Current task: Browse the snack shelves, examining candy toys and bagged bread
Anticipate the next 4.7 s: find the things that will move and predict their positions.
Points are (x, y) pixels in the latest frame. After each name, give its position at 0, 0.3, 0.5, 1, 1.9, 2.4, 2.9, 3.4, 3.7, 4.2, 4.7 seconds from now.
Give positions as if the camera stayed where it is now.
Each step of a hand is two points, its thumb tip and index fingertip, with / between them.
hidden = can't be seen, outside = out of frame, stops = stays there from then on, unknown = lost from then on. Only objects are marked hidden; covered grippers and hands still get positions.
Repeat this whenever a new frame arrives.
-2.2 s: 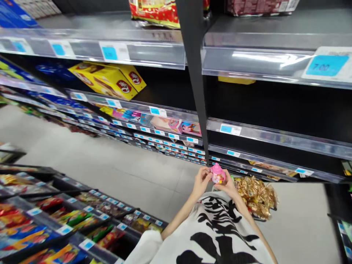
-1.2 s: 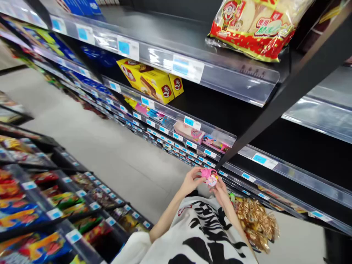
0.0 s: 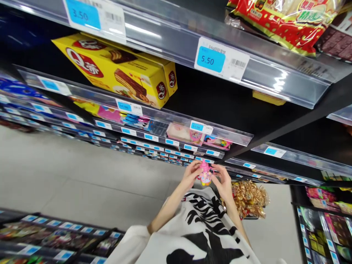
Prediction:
small pink candy toy: (205, 173) (201, 172) (204, 174) (214, 163) (218, 143) hidden hidden hidden hidden hidden hidden
left hand: (204, 169)/(202, 164) (203, 174)/(201, 166) (204, 177)/(205, 168) (213, 167)/(215, 159) (213, 138)/(215, 136) (210, 139)/(213, 137) (211, 139)/(215, 135) (207, 141)/(216, 135) (205, 148)/(212, 142) (211, 151)/(215, 149) (216, 139)/(216, 141)
right hand: (211, 175)/(213, 166) (205, 177)/(206, 168) (204, 178)/(205, 170) (218, 167)/(216, 164) (223, 140)/(221, 136) (225, 136)/(224, 129) unknown

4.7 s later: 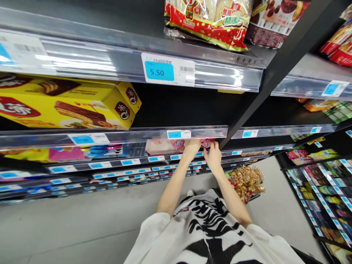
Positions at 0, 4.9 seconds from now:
left hand: (199, 139)/(200, 141) (229, 187)/(224, 177)
right hand: (206, 148)/(207, 143) (253, 173)/(251, 174)

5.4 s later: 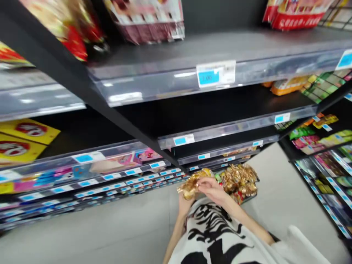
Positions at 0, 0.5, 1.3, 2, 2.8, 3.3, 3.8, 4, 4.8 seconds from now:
yellow bag of soft bread: (195, 183) (180, 195) (198, 175) (195, 177) (195, 178) (195, 178) (196, 178) (196, 181) (204, 191)
left hand: (198, 195)/(192, 189) (175, 204)/(169, 199) (189, 186)/(184, 175) (180, 185)/(180, 178) (181, 184)/(180, 178) (181, 184)/(181, 179) (182, 185)/(182, 179) (183, 187)/(181, 180) (194, 192)/(192, 183)

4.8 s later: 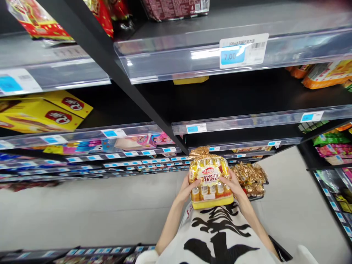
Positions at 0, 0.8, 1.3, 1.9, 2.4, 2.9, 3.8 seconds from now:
yellow bag of soft bread: (210, 180) (209, 176) (210, 178) (211, 180) (205, 180) (208, 177) (212, 172)
left hand: (200, 180)/(198, 171) (194, 171)/(195, 168) unknown
right hand: (220, 177)/(219, 169) (225, 166)/(218, 164) unknown

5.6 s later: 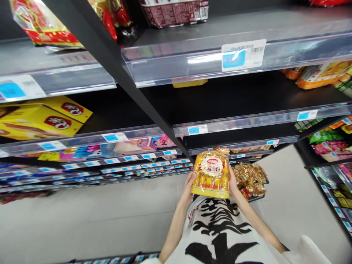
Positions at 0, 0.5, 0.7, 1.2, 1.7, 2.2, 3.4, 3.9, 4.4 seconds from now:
yellow bag of soft bread: (212, 173) (213, 173) (213, 173) (212, 175) (214, 174) (213, 174) (216, 168) (203, 165) (197, 172)
left hand: (197, 174)/(198, 171) (198, 174)/(199, 170) (198, 174)/(198, 171) (198, 176)/(198, 172) (202, 178)/(199, 171) (202, 178)/(199, 172) (211, 190)/(211, 174) (201, 178)/(194, 171) (189, 180)/(188, 175)
right hand: (227, 166)/(220, 166) (228, 167)/(221, 167) (227, 167)/(221, 166) (227, 168)/(221, 167) (229, 167)/(223, 165) (228, 166)/(221, 165) (229, 163)/(222, 162) (218, 169)/(214, 166) (213, 183)/(212, 183)

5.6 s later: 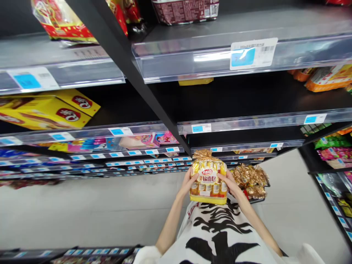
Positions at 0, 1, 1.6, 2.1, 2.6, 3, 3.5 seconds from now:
right hand: (218, 174)/(218, 166) (223, 167)/(219, 168) (221, 167)/(218, 169) (216, 172)/(218, 169) (217, 170)/(217, 169) (216, 173)/(218, 169) (215, 181)/(216, 169)

